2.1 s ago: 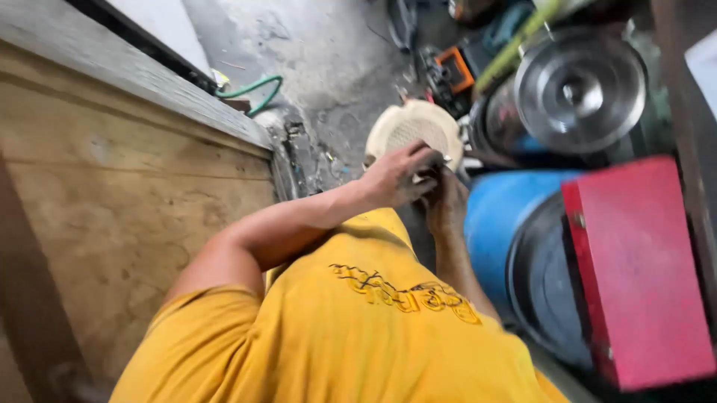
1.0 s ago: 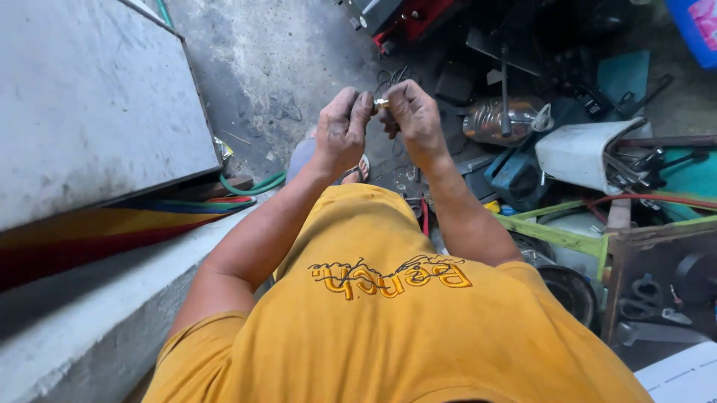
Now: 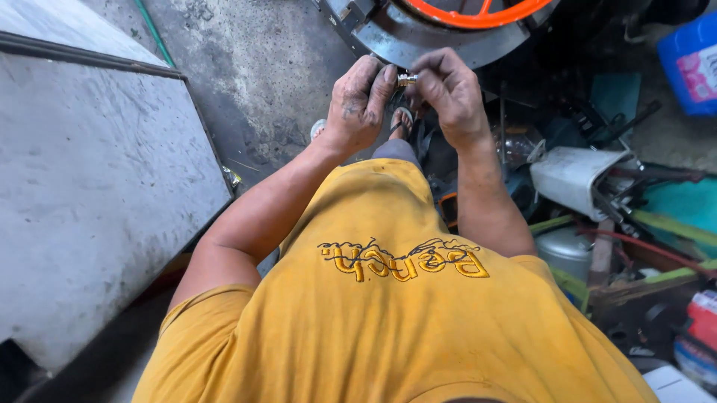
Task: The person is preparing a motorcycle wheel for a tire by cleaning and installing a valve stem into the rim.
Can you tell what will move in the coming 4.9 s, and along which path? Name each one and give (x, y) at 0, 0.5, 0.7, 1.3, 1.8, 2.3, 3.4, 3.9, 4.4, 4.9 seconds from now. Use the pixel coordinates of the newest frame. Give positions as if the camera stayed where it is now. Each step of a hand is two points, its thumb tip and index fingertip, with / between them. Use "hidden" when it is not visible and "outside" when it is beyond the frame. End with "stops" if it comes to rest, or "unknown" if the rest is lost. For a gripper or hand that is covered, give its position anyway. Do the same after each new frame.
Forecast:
metal valve stem: (406, 78) (469, 36) (493, 28) (515, 20) (492, 26) (492, 41) (408, 95) (359, 90) (365, 98) (352, 110)
left hand: (390, 73)/(383, 89) (462, 30)/(452, 53) (479, 26)/(473, 46) (505, 19)/(496, 42) (481, 26)/(479, 40) (477, 42)/(476, 52) (390, 99)/(397, 105) (345, 94)/(354, 101) (347, 104)/(356, 110) (338, 113)/(345, 116)
right hand: (420, 75)/(415, 71) (475, 21)/(482, 44) (500, 33)/(488, 2) outside/(496, 19) (496, 43)/(481, 10) (488, 63)/(476, 27) (404, 105)/(394, 83) (355, 98)/(344, 83) (365, 109)/(351, 90) (353, 96)/(342, 100)

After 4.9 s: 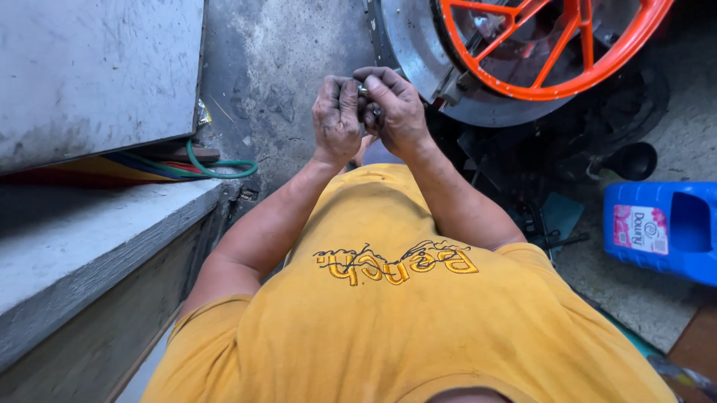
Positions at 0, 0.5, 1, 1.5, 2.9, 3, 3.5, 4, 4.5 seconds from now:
metal valve stem: (362, 91) (402, 48) outside outside outside outside outside outside outside
metal valve nut: hidden hidden hidden hidden (402, 4) outside outside hidden hidden
left hand: (349, 84)/(353, 92) (386, 38)/(388, 49) outside outside outside outside outside outside outside
right hand: (369, 78)/(357, 77) (398, 69)/(388, 31) outside outside outside outside outside outside outside

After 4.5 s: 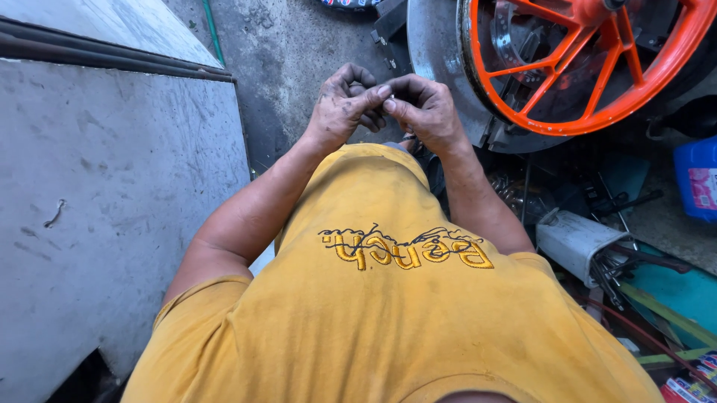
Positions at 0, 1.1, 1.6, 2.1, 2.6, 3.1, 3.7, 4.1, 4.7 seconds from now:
metal valve stem: (390, 96) (397, 72) (403, 82) (405, 83) (403, 89) (435, 119) (545, 101) (553, 90) (454, 51)
metal valve nut: hidden (414, 110) (415, 110) (416, 109) (418, 109) hidden hidden hidden (552, 103)
left hand: (386, 91)/(371, 84) (405, 101)/(400, 93) (394, 81)/(399, 82) (386, 92)/(394, 86) (387, 98)/(394, 96) (438, 121)/(444, 104) (560, 106)/(562, 96) (560, 100)/(558, 90) (448, 53)/(447, 48)
right hand: (384, 103)/(385, 92) (430, 71)/(412, 77) (407, 82)/(408, 84) (413, 80)/(414, 81) (415, 87)/(415, 82) (440, 122)/(436, 111) (530, 108)/(524, 123) (549, 93)/(543, 109) (557, 94)/(561, 75)

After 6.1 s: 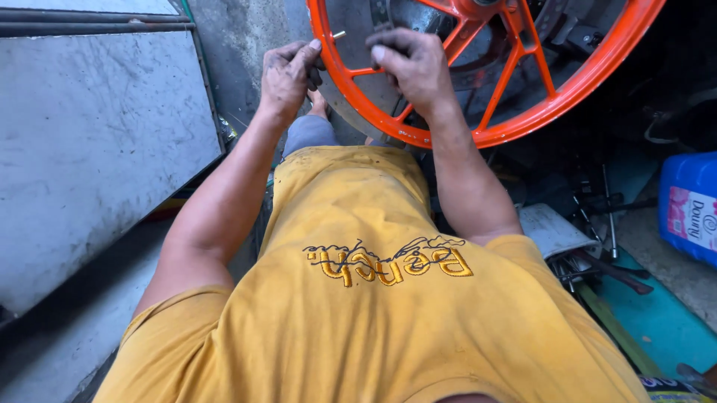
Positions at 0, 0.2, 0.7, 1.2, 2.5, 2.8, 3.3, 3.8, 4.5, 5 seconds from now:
metal valve nut: hidden hidden hidden hidden hidden hidden hidden (416, 24) (324, 48) (265, 63)
left hand: (319, 43)/(325, 65) (318, 41)/(322, 56) (315, 44)/(325, 55) (318, 49)/(329, 50) (326, 43)/(322, 48) (329, 42)/(325, 43) (329, 40)/(324, 43) (322, 68)/(336, 53) (271, 31)/(270, 44) outside/(296, 6)
right hand: (376, 51)/(366, 42) (359, 24)/(355, 22) (345, 29)/(350, 29) (339, 35)/(339, 32) (341, 38)/(339, 31) (345, 38)/(343, 29) (340, 27)/(343, 39) outside (256, 64)/(236, 57) (261, 54)/(246, 46)

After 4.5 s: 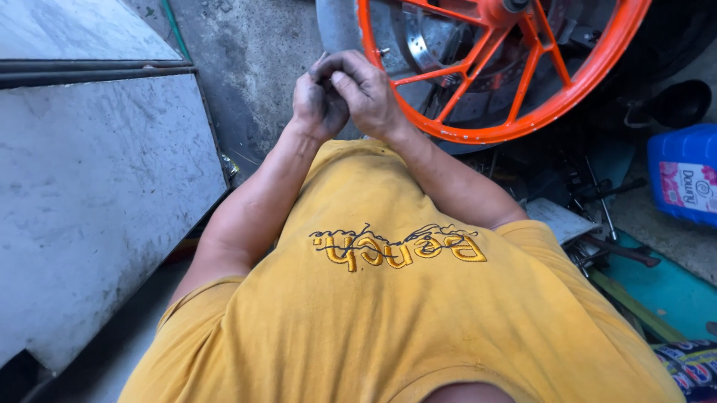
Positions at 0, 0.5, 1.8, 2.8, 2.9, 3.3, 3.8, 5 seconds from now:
metal valve stem: (383, 52) (383, 52) (383, 52) (386, 52) (385, 54) (381, 52) (340, 79) (318, 64)
metal valve nut: (382, 61) (327, 80) (322, 78) hidden hidden hidden hidden hidden
left hand: (323, 54)/(326, 64) (305, 24)/(357, 28) (329, 56)/(344, 47) (372, 67)/(370, 48) (370, 65)/(368, 49) (375, 67)/(367, 52) (337, 88)/(332, 80) (309, 68)/(312, 58)
right hand: (336, 77)/(317, 72) (345, 66)/(333, 60) (422, 27)/(421, 20) (388, 58)/(381, 45) (382, 57)/(378, 51) (411, 42)/(401, 36) (348, 77)/(350, 79) (389, 30)/(381, 44)

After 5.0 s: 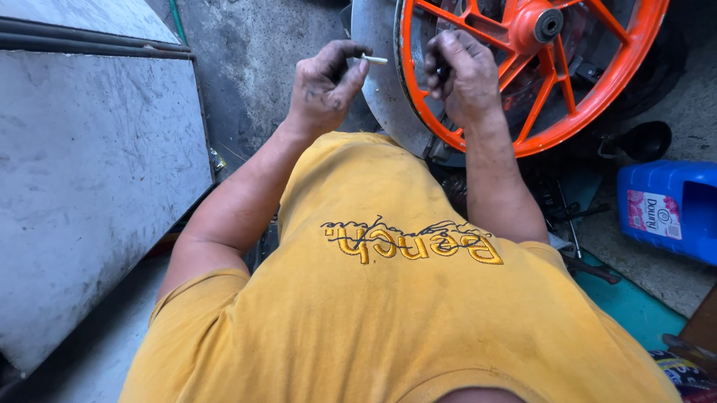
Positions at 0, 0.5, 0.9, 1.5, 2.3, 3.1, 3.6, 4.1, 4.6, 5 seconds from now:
metal valve stem: (374, 59) (399, 72) (404, 70) (399, 69) (415, 86) (402, 86) (388, 59) (416, 59) stops
metal valve nut: hidden hidden hidden (430, 87) (424, 89) (452, 86) (468, 85) hidden hidden hidden
left hand: (367, 62)/(369, 53) (390, 71)/(394, 68) (393, 69)/(397, 66) (386, 70)/(396, 65) (414, 97)/(412, 86) (402, 90)/(396, 86) (380, 56)/(376, 61) (405, 66)/(403, 65) (404, 65)/(403, 68) (398, 73)/(404, 71)
right hand: (443, 36)/(432, 49) (437, 104)/(433, 74) (432, 73)/(418, 65) (430, 68)/(428, 57) (429, 72)/(429, 61) (411, 78)/(403, 67) (469, 68)/(472, 51) (441, 58)/(442, 52) (424, 59)/(419, 50) (421, 55)/(423, 56)

